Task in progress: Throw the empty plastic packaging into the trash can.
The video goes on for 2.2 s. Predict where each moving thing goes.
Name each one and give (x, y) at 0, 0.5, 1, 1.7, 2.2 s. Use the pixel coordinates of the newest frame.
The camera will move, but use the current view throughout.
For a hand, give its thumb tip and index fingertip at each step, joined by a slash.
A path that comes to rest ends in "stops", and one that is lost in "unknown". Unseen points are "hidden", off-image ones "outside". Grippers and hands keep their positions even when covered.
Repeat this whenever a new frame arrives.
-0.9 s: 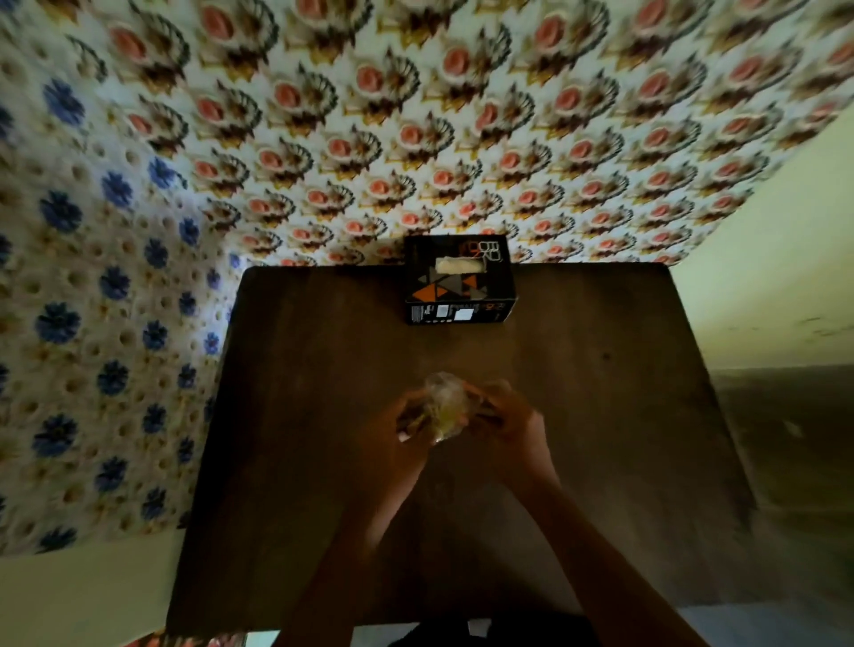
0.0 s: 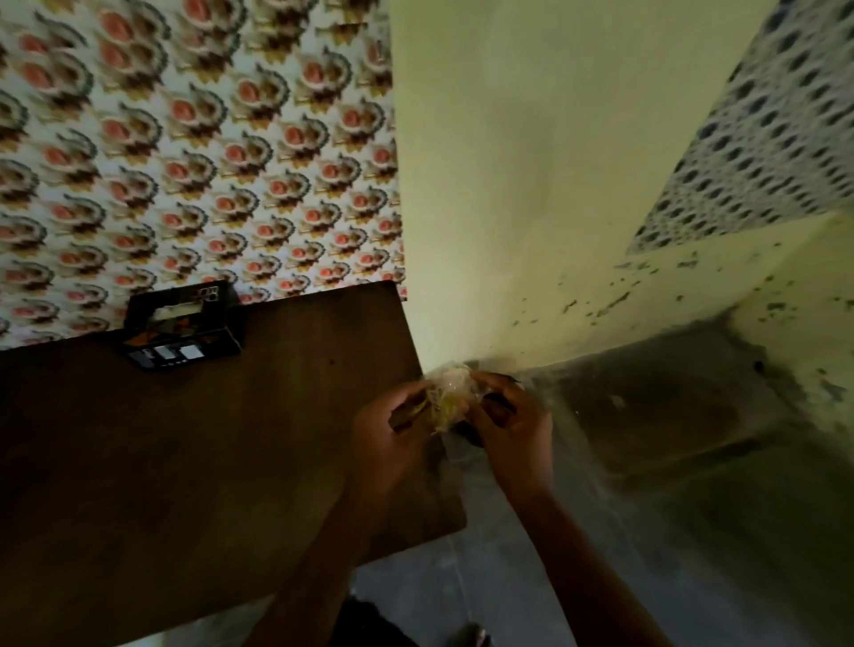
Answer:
crumpled clear plastic packaging: (451, 398) (562, 350) (540, 330) (497, 404) (493, 401)
left hand: (440, 409)/(431, 387) (550, 358)/(539, 344) (533, 343)/(530, 329) (496, 407)/(485, 403) (494, 399)/(482, 398)
right hand: (464, 406)/(471, 380) (574, 353)/(580, 335) (547, 334)/(547, 323) (503, 401)/(503, 404) (505, 392)/(505, 383)

